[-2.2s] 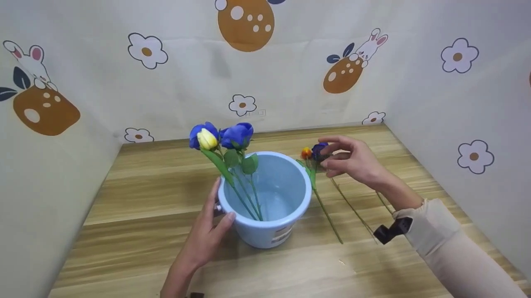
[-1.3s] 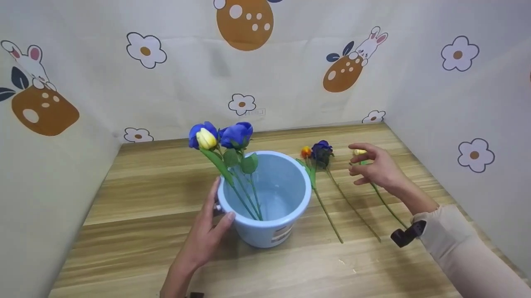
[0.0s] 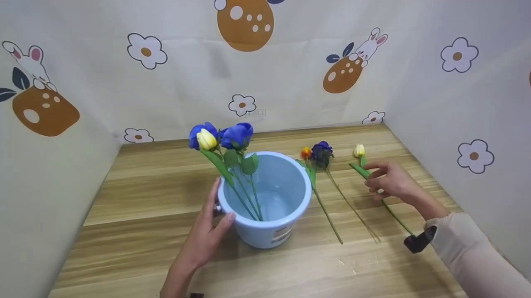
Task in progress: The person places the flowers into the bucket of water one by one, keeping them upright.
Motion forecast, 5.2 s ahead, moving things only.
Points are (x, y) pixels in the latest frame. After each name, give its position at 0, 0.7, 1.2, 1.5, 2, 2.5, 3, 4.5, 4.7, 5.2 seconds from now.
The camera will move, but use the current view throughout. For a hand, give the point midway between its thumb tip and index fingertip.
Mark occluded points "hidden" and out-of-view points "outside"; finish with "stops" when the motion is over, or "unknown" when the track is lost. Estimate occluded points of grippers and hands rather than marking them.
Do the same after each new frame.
pale yellow tulip: (373, 185) (374, 186) (374, 184) (375, 184) (375, 183) (373, 182) (370, 182) (350, 164) (346, 163) (338, 162)
right hand: (360, 179) (368, 192) (372, 195) (372, 195) (373, 195) (370, 195) (364, 192) (343, 168) (339, 166) (332, 162)

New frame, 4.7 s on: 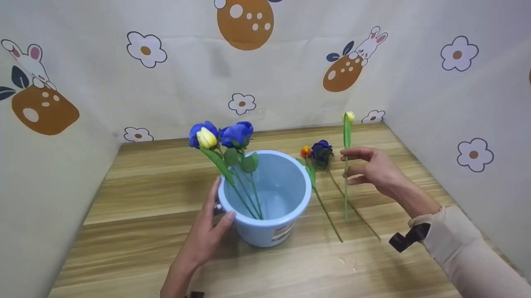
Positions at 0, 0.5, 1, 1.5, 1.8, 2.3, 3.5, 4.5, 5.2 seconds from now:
pale yellow tulip: (346, 161) (339, 160) (330, 156) (322, 153) (317, 150) (296, 148) (264, 157) (261, 163) (263, 165)
right hand: (339, 165) (332, 161) (325, 156) (318, 151) (311, 149) (288, 157) (258, 178) (255, 192) (274, 173)

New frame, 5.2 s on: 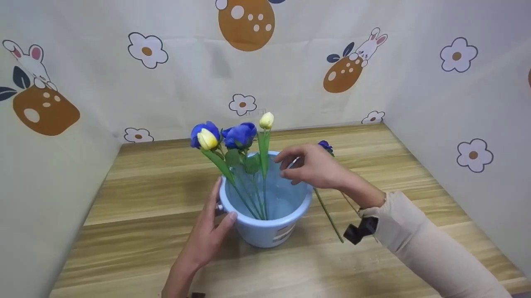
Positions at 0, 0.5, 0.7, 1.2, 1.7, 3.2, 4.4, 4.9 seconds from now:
dark blue rose: (344, 195) (344, 195) (344, 195) (344, 195) (344, 195) (344, 195) (338, 185) (343, 183)
right hand: (275, 173) (302, 162) (309, 161) (328, 161) (331, 164) (335, 183) (335, 187) (340, 185)

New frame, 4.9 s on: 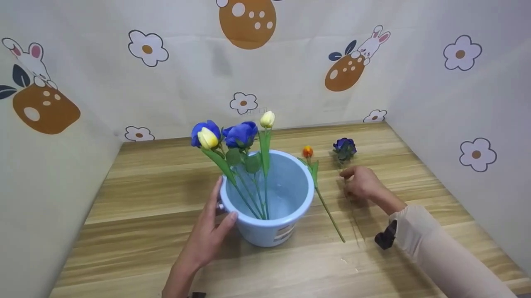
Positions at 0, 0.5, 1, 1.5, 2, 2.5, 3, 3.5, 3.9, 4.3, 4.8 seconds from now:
dark blue rose: (345, 183) (345, 181) (339, 172) (337, 163) (331, 159) (324, 156) (319, 152) (315, 146) (308, 145) (299, 147) (290, 148)
right hand: (341, 184) (340, 181) (333, 171) (332, 162) (327, 155) (323, 149) (320, 142) (311, 141) (300, 146) (291, 153) (282, 156)

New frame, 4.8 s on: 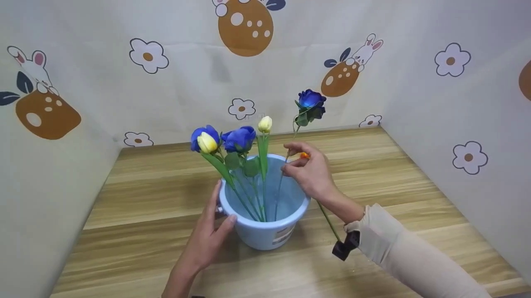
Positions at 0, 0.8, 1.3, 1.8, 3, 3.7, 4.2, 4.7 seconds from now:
dark blue rose: (288, 152) (278, 155) (276, 159) stops
right hand: (280, 160) (272, 166) (271, 170) (270, 175) (303, 157) (312, 165) (316, 177) (315, 196)

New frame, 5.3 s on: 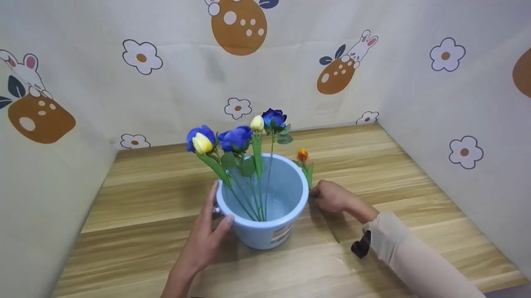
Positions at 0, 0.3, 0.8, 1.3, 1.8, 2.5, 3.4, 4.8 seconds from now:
orange tulip: (314, 194) (314, 193) (319, 193) (319, 196) (319, 175) (320, 154) (312, 145) (290, 150)
right hand: (313, 205) (313, 203) (320, 201) (313, 200) (311, 179) (312, 157) (303, 151) (279, 171)

